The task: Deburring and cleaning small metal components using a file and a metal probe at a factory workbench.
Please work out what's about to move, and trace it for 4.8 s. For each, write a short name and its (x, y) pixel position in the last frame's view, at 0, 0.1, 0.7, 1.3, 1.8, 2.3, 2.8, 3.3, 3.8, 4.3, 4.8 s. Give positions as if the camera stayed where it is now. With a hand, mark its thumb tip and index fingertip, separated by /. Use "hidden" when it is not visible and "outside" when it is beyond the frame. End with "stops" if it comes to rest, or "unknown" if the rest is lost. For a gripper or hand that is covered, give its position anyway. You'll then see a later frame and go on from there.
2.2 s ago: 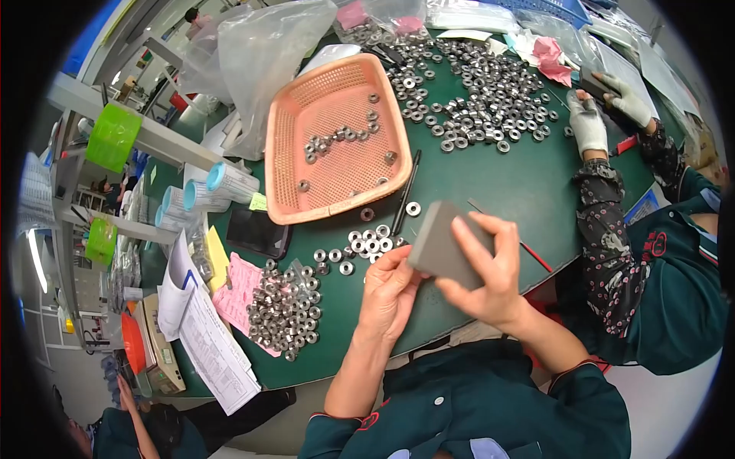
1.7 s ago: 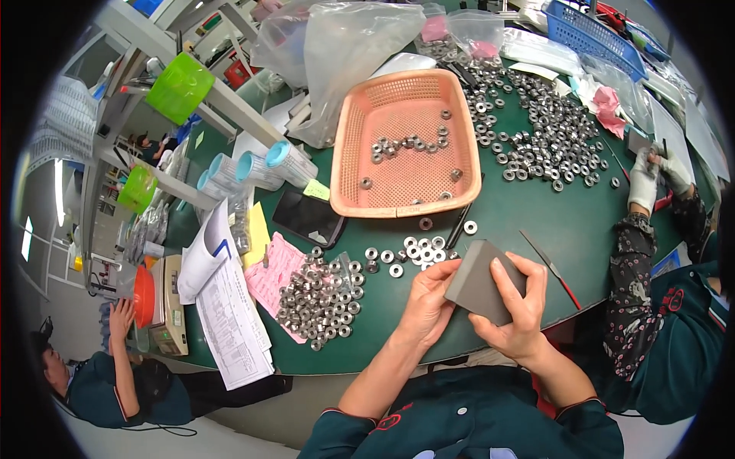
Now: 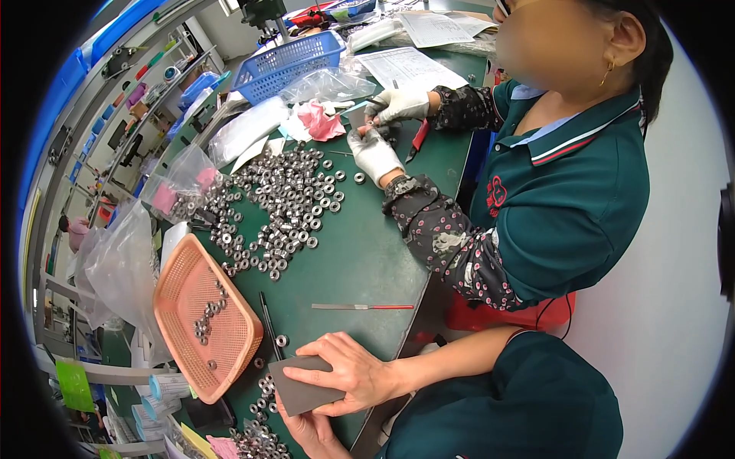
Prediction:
gray sanding block: (305, 384) (305, 384) (308, 358) (311, 330) (300, 365) (298, 372) (296, 327) (297, 384) (294, 364) (312, 327) (313, 321)
left hand: (275, 395)/(279, 377) (276, 395)/(278, 377) (275, 395)/(278, 378) (288, 382)/(286, 365) (293, 384)/(290, 370) (292, 381)/(285, 367) (284, 389)/(280, 373) (289, 386)/(286, 370) (290, 386)/(285, 370) (290, 383)/(279, 368) (285, 377)/(280, 359)

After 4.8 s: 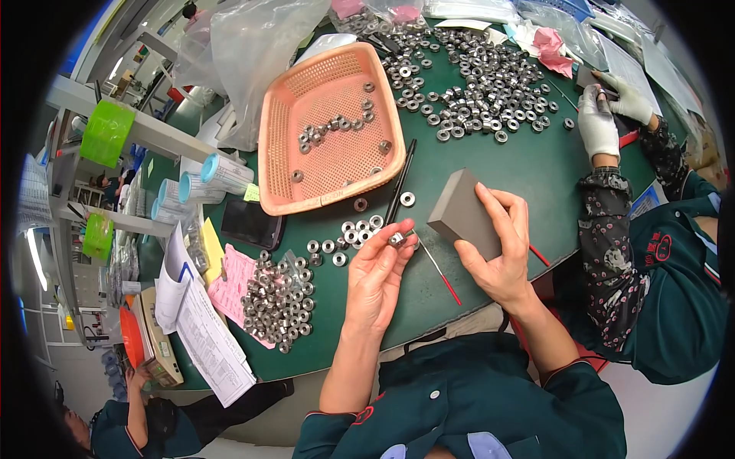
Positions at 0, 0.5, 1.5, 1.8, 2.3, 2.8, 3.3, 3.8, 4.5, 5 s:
gray sanding block: (467, 217) (470, 214) (457, 216) (445, 214) (431, 230) (417, 228) (408, 244) (412, 245) (438, 228) (436, 225)
small steel ring: (396, 239) (398, 239) (378, 241) (372, 242) (375, 242) (372, 243) (374, 244) (376, 243) (357, 246) (350, 246)
left hand: (386, 248)/(394, 226) (390, 248)/(390, 225) (342, 438)/(338, 446) (367, 255)/(357, 230) (372, 254)/(358, 230) (369, 256)/(357, 233) (374, 256)/(358, 232) (375, 255)/(361, 233) (334, 247)/(350, 236) (337, 248)/(347, 233)
right hand: (454, 245)/(478, 189) (454, 243)/(478, 186) (464, 246)/(489, 191) (452, 244)/(475, 189) (435, 257)/(453, 201) (426, 255)/(434, 203) (421, 270)/(427, 215) (423, 266)/(434, 214) (441, 249)/(463, 195) (438, 251)/(460, 195)

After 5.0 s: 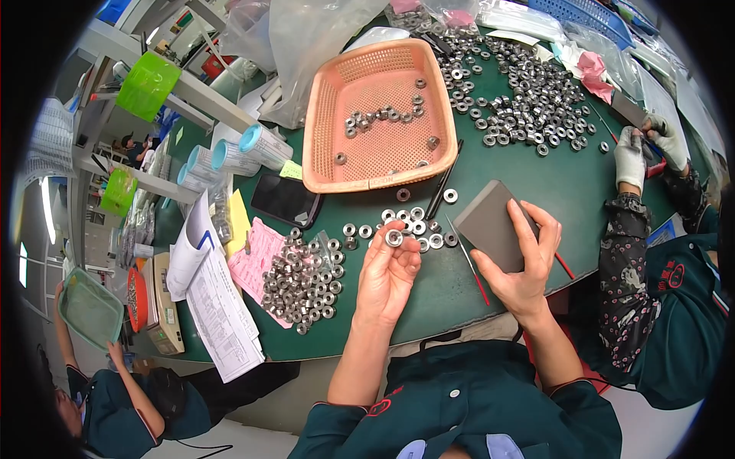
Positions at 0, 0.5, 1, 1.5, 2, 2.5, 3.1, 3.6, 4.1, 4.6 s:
gray sanding block: (494, 225) (493, 226) (444, 256) (386, 280) (402, 274) stops
flat file with red handle: (559, 258) (559, 258) (559, 258) (559, 258) (559, 258) (559, 258) (559, 258) (550, 236) (531, 274) (532, 283)
small steel ring: (394, 238) (393, 239) (339, 250) (357, 247) (430, 240) (433, 241) (459, 262) (478, 244) (493, 248) (491, 247)
left hand: (381, 237)/(393, 225) (377, 235)/(396, 226) (310, 241)/(347, 239) (356, 256)/(350, 233) (430, 254)/(420, 231) (428, 253)/(420, 233) (456, 268)/(453, 247) (476, 257)/(473, 234) (489, 254)/(486, 237) (490, 254)/(484, 237)
right hand: (478, 254)/(508, 203) (478, 255)/(506, 204) (444, 284)/(450, 224) (388, 301)/(378, 244) (459, 254)/(460, 246) (456, 255)/(451, 242) (494, 278)/(490, 255) (553, 254)/(558, 257) (525, 303)/(531, 274) (526, 310)/(528, 284)

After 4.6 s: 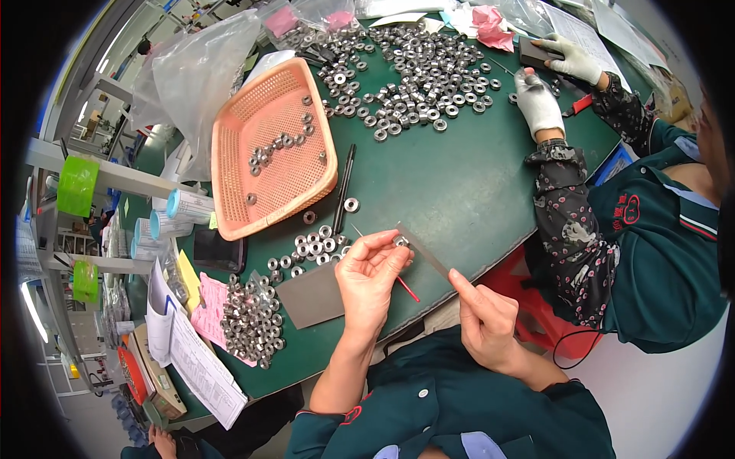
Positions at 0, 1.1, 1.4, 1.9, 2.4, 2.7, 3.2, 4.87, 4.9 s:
flat file with red handle: (446, 272) (435, 271) (430, 242) (431, 260) (417, 229) (408, 233) (408, 233) (388, 234) (384, 235)
small steel ring: (402, 243) (398, 245) (404, 245) (406, 246) (417, 255) (419, 256) (417, 253) (395, 251) (393, 253)
left hand: (402, 251)/(393, 236) (399, 252)/(391, 235) (406, 255)/(398, 236) (406, 252)/(398, 235) (416, 267)/(410, 243) (419, 267)/(413, 243) (416, 265)/(409, 243) (379, 253)/(378, 242) (378, 256)/(377, 244)
right hand: (463, 296)/(451, 271) (454, 296)/(440, 266) (453, 277)/(439, 244) (452, 286)/(437, 257) (433, 253)/(430, 253) (425, 256)/(424, 259) (424, 256)/(419, 257) (419, 259)/(421, 241) (412, 261)/(415, 247)

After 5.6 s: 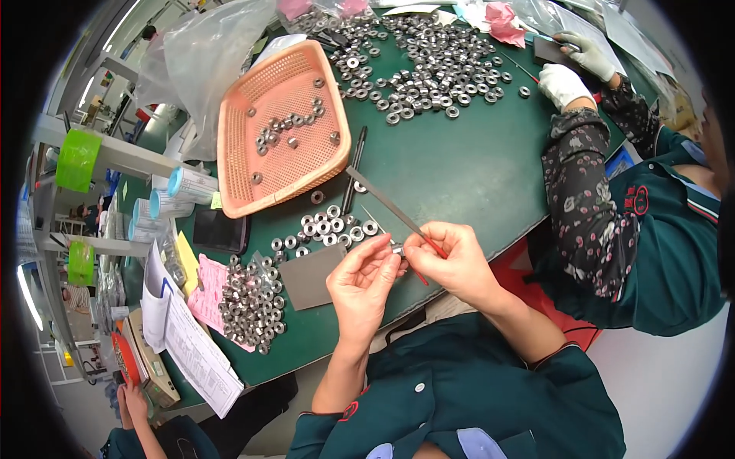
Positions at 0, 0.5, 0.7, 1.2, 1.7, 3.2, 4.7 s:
flat file with red handle: (397, 212) (411, 213) (432, 214) (453, 257) (444, 254) (426, 219) (441, 203)
small steel ring: (397, 250) (419, 251) (422, 241) (423, 238) (422, 240) (434, 246) (290, 224)
left hand: (390, 258)/(384, 236) (416, 263)/(410, 239) (424, 253)/(415, 234) (427, 248)/(414, 231) (423, 250)/(412, 232) (433, 258)/(428, 234) (273, 229)/(292, 209)
right hand: (404, 249)/(404, 255) (423, 249)/(422, 254) (450, 245)/(448, 226) (469, 290)/(459, 252) (459, 288)/(446, 248) (439, 247)/(436, 251) (448, 235)/(449, 237)

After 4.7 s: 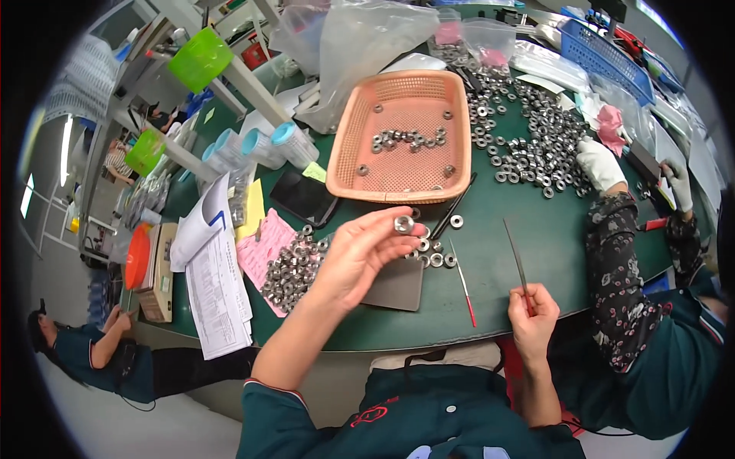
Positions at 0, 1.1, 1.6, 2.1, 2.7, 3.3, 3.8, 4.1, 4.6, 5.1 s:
flat file with red handle: (519, 266) (508, 271) (528, 279) (521, 286) (519, 284) (528, 272) (525, 273) (524, 272) (517, 275) hidden
small steel ring: (403, 225) (397, 180) hidden hidden hidden hidden hidden hidden hidden hidden
small steel ring: hidden hidden hidden hidden (504, 150) (493, 256) (488, 257) (487, 258) (380, 235) hidden
left hand: (389, 221)/(408, 213) (393, 180)/(401, 173) (487, 151)/(489, 145) (478, 138)/(481, 136) (496, 152)/(497, 142) (490, 270)/(488, 241) (487, 270)/(488, 245) (485, 271)/(486, 249) (389, 236)/(385, 229) (477, 146)/(476, 140)

